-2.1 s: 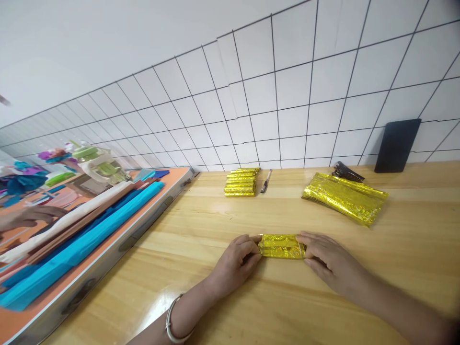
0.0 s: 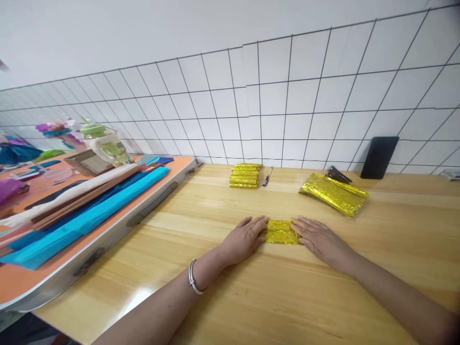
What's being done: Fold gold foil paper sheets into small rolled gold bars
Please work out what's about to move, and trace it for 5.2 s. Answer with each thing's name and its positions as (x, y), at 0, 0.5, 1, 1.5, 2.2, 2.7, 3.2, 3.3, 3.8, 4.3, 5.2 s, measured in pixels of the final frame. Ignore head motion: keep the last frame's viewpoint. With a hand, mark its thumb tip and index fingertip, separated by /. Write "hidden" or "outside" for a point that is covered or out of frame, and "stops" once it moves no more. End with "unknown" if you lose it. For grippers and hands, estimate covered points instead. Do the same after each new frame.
left hand: (263, 238)/(271, 226) (263, 238)/(271, 225) (265, 239)/(282, 227) (290, 262)/(302, 235) (290, 263)/(302, 234) (287, 256)/(302, 236) (284, 233)/(294, 221) (284, 236)/(295, 221) (260, 216)/(266, 201) (261, 236)/(269, 224) (272, 246)/(274, 221)
right hand: (302, 240)/(291, 226) (302, 240)/(291, 226) (301, 242)/(293, 222) (301, 243)/(298, 214) (297, 245)/(294, 221) (300, 269)/(293, 235) (286, 270)/(287, 241) stops

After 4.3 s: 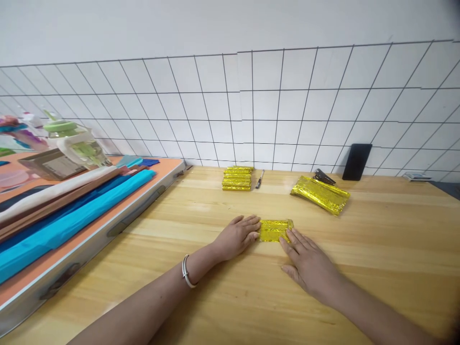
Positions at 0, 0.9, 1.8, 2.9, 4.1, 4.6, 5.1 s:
left hand: (258, 237)/(264, 225) (269, 246)/(270, 222) (272, 257)/(278, 236) (259, 239)/(275, 230) (268, 248)/(276, 230) (270, 248)/(276, 227) (277, 253)/(279, 224)

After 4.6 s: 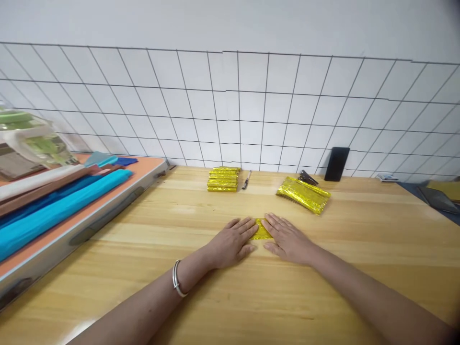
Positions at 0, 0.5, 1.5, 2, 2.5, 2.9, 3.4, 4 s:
left hand: (254, 248)/(261, 227) (261, 253)/(264, 223) (248, 241)/(251, 213) (251, 247)/(256, 225) (252, 247)/(259, 225) (256, 261)/(260, 227) (258, 260)/(263, 232) (249, 240)/(262, 224)
right hand: (267, 247)/(264, 222) (265, 245)/(261, 220) (271, 228)/(266, 210) (270, 233)/(265, 215) (264, 245)/(258, 220) unknown

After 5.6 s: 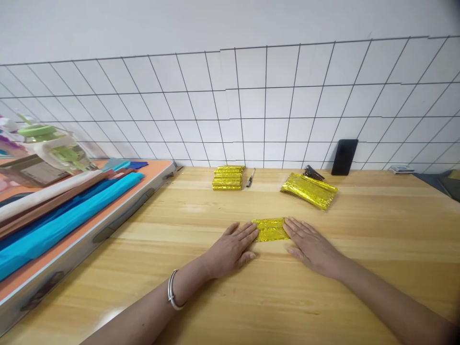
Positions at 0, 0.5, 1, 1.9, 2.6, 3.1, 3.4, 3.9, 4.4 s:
left hand: (254, 256)/(261, 232) (254, 246)/(262, 233) (254, 242)/(260, 236) (253, 238)/(259, 232) (255, 241)/(259, 234) (253, 237)/(257, 236) (252, 238)/(259, 234) (256, 232)/(258, 231) (255, 235)/(262, 222)
right hand: (291, 250)/(284, 226) (291, 249)/(284, 226) (291, 249)/(284, 226) (293, 243)/(287, 230) (294, 237)/(288, 234) (294, 237)/(289, 235) (294, 238)/(288, 235) (293, 233)/(288, 233) (291, 234)/(282, 221)

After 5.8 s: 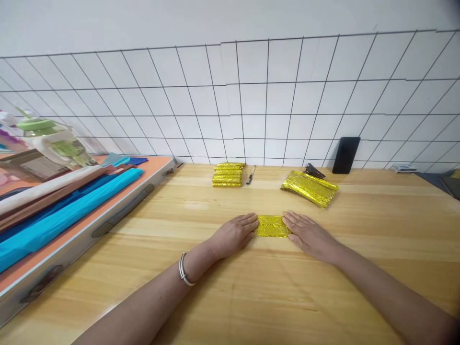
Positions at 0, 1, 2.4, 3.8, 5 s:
left hand: (255, 235)/(262, 224) (257, 236)/(262, 226) (256, 234)/(257, 234) (254, 225)/(254, 231) (257, 225)/(256, 228)
right hand: (291, 237)/(282, 219) (290, 237)/(283, 217) (294, 231)/(288, 226) (291, 228)/(294, 233) (291, 227)/(289, 230)

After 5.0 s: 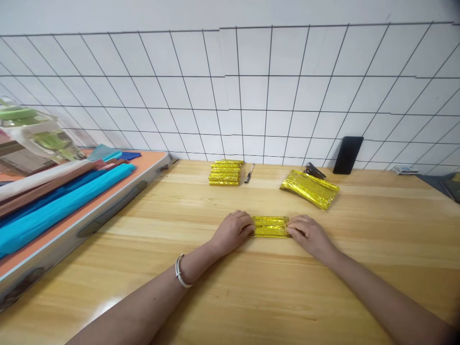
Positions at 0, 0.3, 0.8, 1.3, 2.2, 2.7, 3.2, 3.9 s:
left hand: (254, 227)/(253, 230) (255, 230)/(257, 225) (254, 235)/(261, 219) (256, 244)/(255, 214) unknown
right hand: (290, 230)/(288, 233) (290, 232)/(283, 225) (290, 233)/(280, 219) (289, 241)/(286, 217) (285, 244)/(281, 220) (284, 243)/(278, 220) unknown

